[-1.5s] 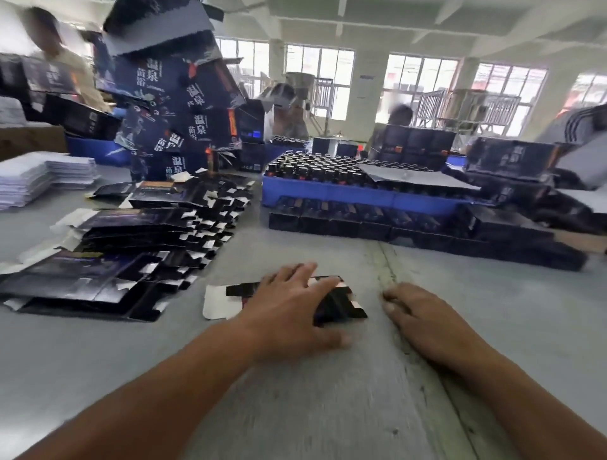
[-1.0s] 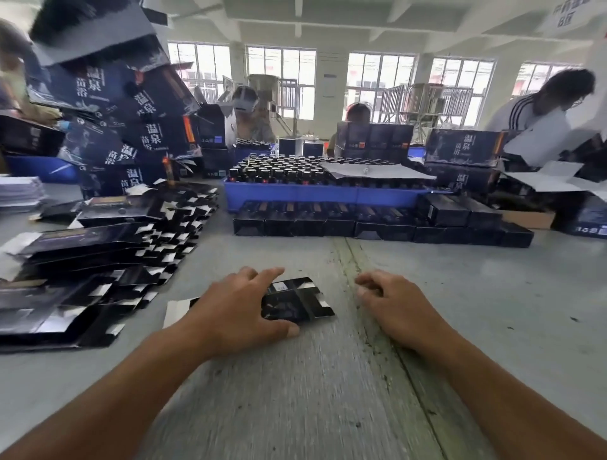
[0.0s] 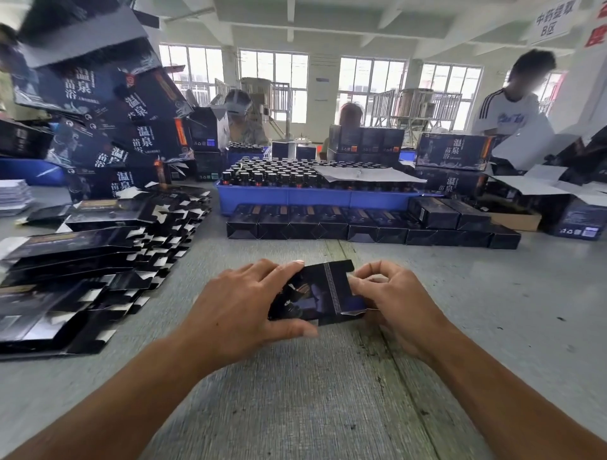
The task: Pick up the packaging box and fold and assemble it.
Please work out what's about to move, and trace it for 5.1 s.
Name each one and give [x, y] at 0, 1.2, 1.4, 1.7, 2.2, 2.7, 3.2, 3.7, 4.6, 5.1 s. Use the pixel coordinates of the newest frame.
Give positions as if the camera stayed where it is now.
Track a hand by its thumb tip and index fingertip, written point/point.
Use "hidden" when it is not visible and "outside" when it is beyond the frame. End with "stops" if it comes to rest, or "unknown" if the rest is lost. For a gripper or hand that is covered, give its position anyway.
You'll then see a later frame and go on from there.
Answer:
dark printed packaging box: [289, 296] [287, 277] [287, 277] [285, 275] [285, 276] [290, 276] [295, 282] [297, 281] [314, 255] [301, 274]
left hand: [320, 333]/[303, 254] [300, 314]/[319, 262] [298, 313]/[314, 263] [292, 311]/[317, 256] [291, 311]/[317, 262] [296, 310]/[309, 234] [323, 324]/[310, 242] [325, 325]/[310, 241] [295, 295]/[297, 227] [277, 247]/[251, 204]
right hand: [346, 278]/[349, 277] [338, 272]/[345, 234] [337, 273]/[327, 251] [330, 279]/[321, 255] [319, 288]/[327, 248] [323, 277]/[325, 267] [321, 282]/[321, 270] [321, 281]/[325, 270] [337, 290]/[344, 247] [317, 287]/[325, 256]

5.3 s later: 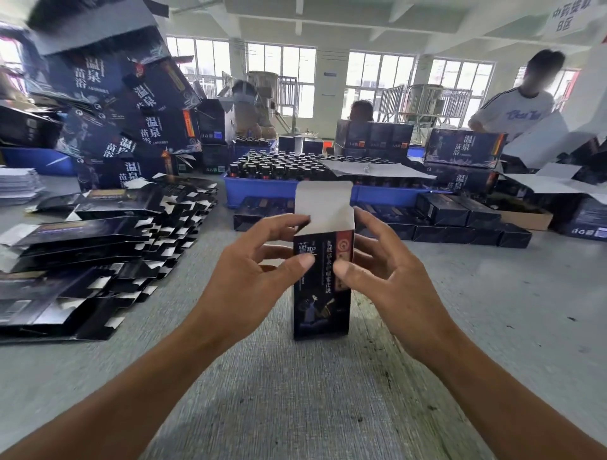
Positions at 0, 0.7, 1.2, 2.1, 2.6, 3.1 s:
dark printed packaging box: [322, 281] [329, 288] [328, 285] [317, 264] [360, 224] hidden
left hand: [311, 261]/[309, 218] [310, 247]/[320, 235] [311, 244]/[302, 217] [300, 260]/[289, 212] [310, 285]/[303, 239] unknown
right hand: [334, 264]/[350, 208] [362, 241]/[366, 221] [362, 237]/[356, 225] [314, 287]/[343, 223] [350, 260]/[366, 227] unknown

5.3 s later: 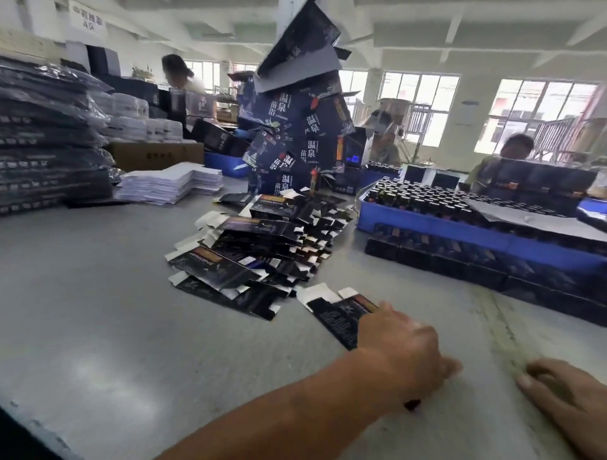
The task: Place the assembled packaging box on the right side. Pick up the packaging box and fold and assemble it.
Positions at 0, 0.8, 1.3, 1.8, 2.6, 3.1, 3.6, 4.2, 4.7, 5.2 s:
dark printed packaging box: hidden [419, 374] [446, 405] [494, 403] [445, 325] [463, 328] [471, 322] [473, 323] [472, 326] [473, 322]

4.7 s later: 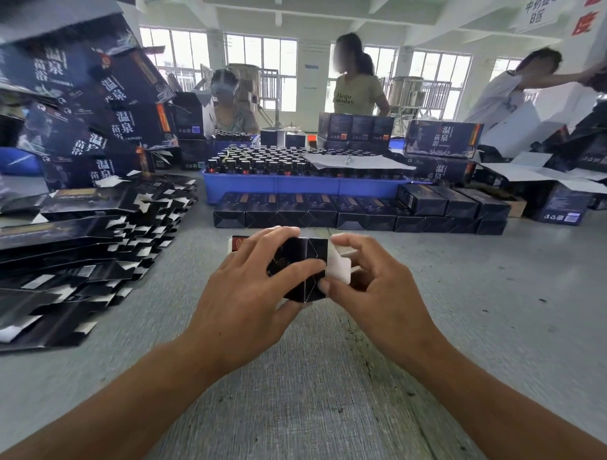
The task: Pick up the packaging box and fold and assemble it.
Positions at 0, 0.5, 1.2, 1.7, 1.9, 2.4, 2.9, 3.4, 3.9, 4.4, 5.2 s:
dark printed packaging box: [285, 268] [282, 264] [297, 271] [290, 256] [320, 236] [309, 276] [311, 287] stops
left hand: [303, 303]/[314, 261] [305, 296]/[301, 226] [319, 300]/[308, 227] [306, 305]/[321, 234] [292, 252]/[266, 203] [294, 262]/[279, 200] [295, 249]/[300, 228] [298, 249]/[304, 229] [292, 237]/[304, 218] [290, 241]/[303, 217] [290, 232]/[308, 223]
right hand: [319, 281]/[328, 241] [327, 272]/[317, 240] [324, 270]/[324, 259] [319, 274]/[339, 231] [338, 286]/[340, 251] [339, 251]/[349, 211] [349, 240]/[329, 216] [355, 238]/[349, 203] [349, 238]/[344, 225] [349, 239]/[340, 228] [348, 238]/[338, 231]

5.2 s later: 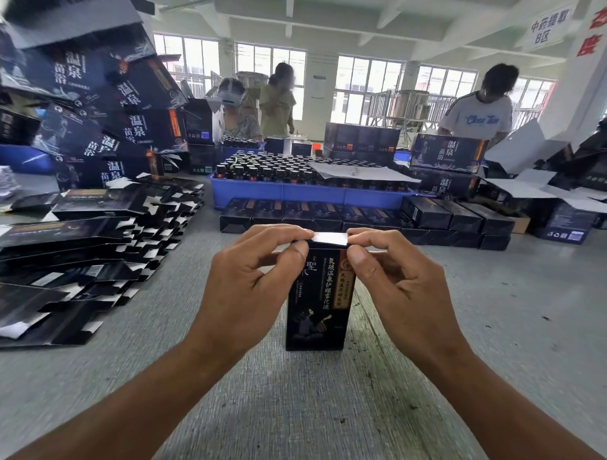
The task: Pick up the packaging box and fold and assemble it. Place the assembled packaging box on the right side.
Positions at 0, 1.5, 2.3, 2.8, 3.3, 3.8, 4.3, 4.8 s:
dark printed packaging box: [320, 294] [376, 219] [401, 210] stops
dark printed packaging box: [23, 304] [23, 304] [23, 304] [23, 304] [91, 306] [177, 309] [236, 300] [240, 292]
left hand: [300, 241]/[317, 233] [313, 291]/[316, 279] [320, 296]/[317, 299] unknown
right hand: [356, 249]/[346, 242] [373, 238]/[382, 220] [368, 226]/[379, 208] unknown

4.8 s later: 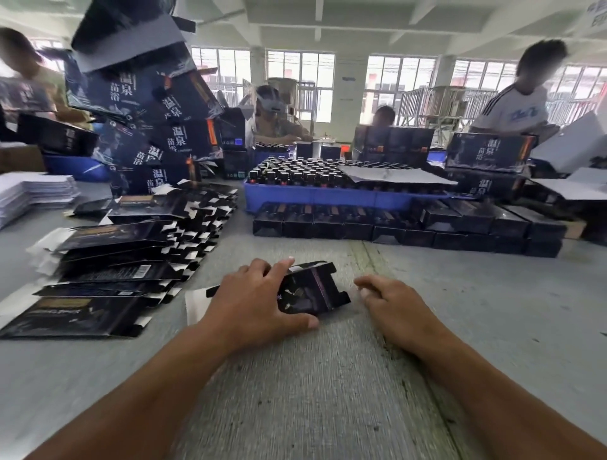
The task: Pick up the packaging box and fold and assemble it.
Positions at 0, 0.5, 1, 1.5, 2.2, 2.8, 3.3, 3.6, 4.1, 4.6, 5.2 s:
dark printed packaging box: [273, 294] [294, 288] [299, 289] [301, 276] [304, 274] [304, 272] [292, 269] [298, 270] [301, 272] [310, 277] [311, 275]
left hand: [321, 320]/[292, 253] [326, 320]/[313, 253] [338, 317]/[319, 242] [328, 311]/[342, 248] [316, 309]/[334, 263] [316, 306]/[329, 260] [303, 299]/[325, 258] [309, 304]/[329, 260] [313, 302]/[314, 229] [320, 311]/[324, 240] [324, 308]/[325, 237]
right hand: [362, 288]/[349, 275] [353, 278]/[342, 274] [353, 292]/[339, 271] [355, 280]/[340, 250] [350, 269]/[350, 230] [350, 273]/[336, 251] [331, 293]/[329, 244] [330, 284]/[341, 243] [337, 273]/[336, 261] [335, 276]/[337, 270] [340, 271]/[339, 265]

